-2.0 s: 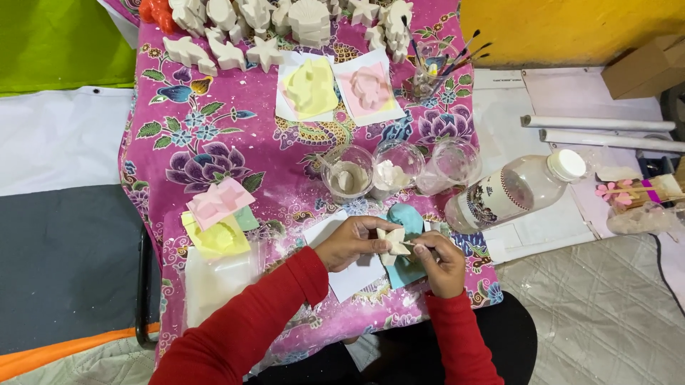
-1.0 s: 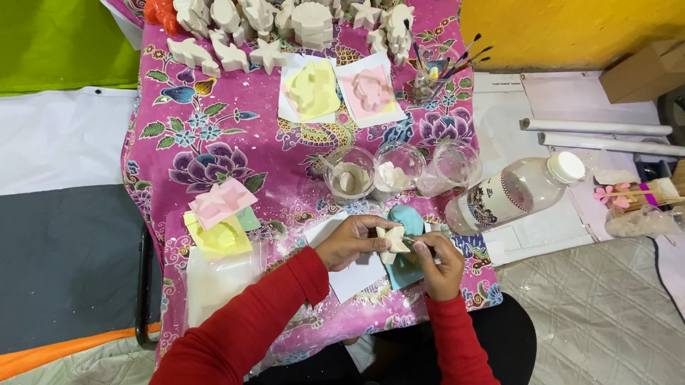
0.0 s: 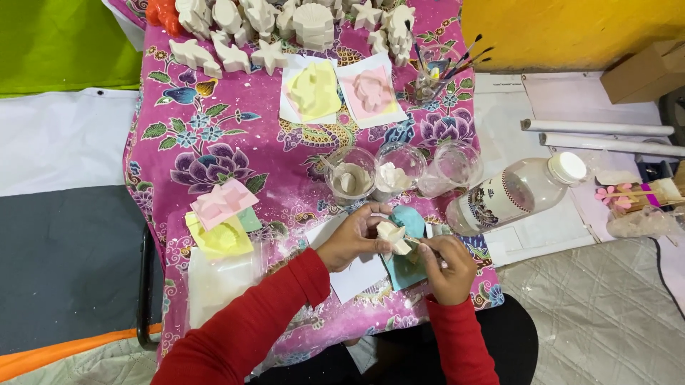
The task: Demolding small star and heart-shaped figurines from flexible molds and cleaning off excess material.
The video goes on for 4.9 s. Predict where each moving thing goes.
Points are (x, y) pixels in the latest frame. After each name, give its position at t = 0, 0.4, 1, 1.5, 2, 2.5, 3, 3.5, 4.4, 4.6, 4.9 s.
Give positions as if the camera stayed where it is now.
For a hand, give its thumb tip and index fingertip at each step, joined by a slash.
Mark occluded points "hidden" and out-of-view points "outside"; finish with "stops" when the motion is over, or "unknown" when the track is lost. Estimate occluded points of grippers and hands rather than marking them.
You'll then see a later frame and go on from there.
left hand: (391, 248)/(390, 213) (387, 240)/(395, 223) (389, 250)/(394, 226) (392, 264)/(395, 235) (391, 253)/(395, 229) (384, 240)/(391, 228) (384, 242)/(391, 230) (385, 238)/(391, 226) (387, 238)/(393, 226) stops
right hand: (421, 243)/(420, 244) (424, 242)/(420, 242) (425, 241)/(423, 238) (402, 248)/(408, 254) (411, 241)/(414, 250) (416, 245)/(412, 242) (411, 245)/(405, 247) (418, 244)/(413, 243) (417, 249)/(411, 245) (414, 249)/(409, 246) (411, 247)/(407, 247)

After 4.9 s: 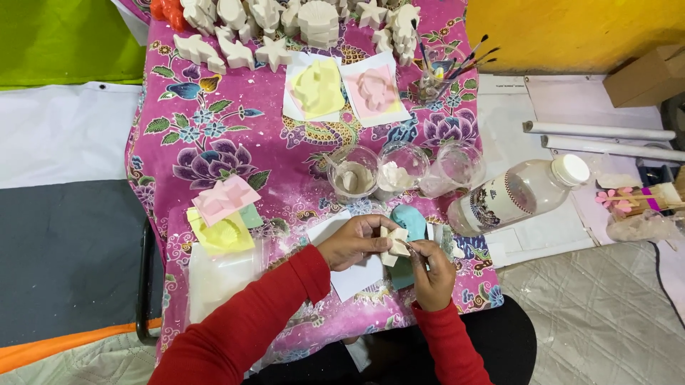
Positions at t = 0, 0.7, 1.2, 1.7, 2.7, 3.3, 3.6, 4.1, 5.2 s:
white plaster star figurine: (394, 245) (395, 240) (394, 240) (394, 239) (394, 234) (395, 243) (395, 244) (395, 248) (390, 222)
small thin scraping tool: (409, 245) (421, 228) (410, 239) (419, 229) (430, 231) (407, 247) (410, 235) (410, 246) (403, 232)
left hand: (388, 243)/(394, 229) (391, 246)/(395, 220) (389, 240)/(392, 224) (387, 236)/(391, 224) (392, 241)/(395, 218) (390, 246)/(396, 227) (389, 246)/(396, 228) (388, 251)/(395, 231) (381, 216)/(386, 213)
right hand: (412, 247)/(408, 247) (427, 233)/(420, 230) (417, 242)/(409, 241) (425, 235)/(423, 228) (435, 239)/(426, 235) (414, 245)/(410, 244) (422, 238)/(415, 239) (412, 244)/(408, 253) (410, 234)/(405, 235)

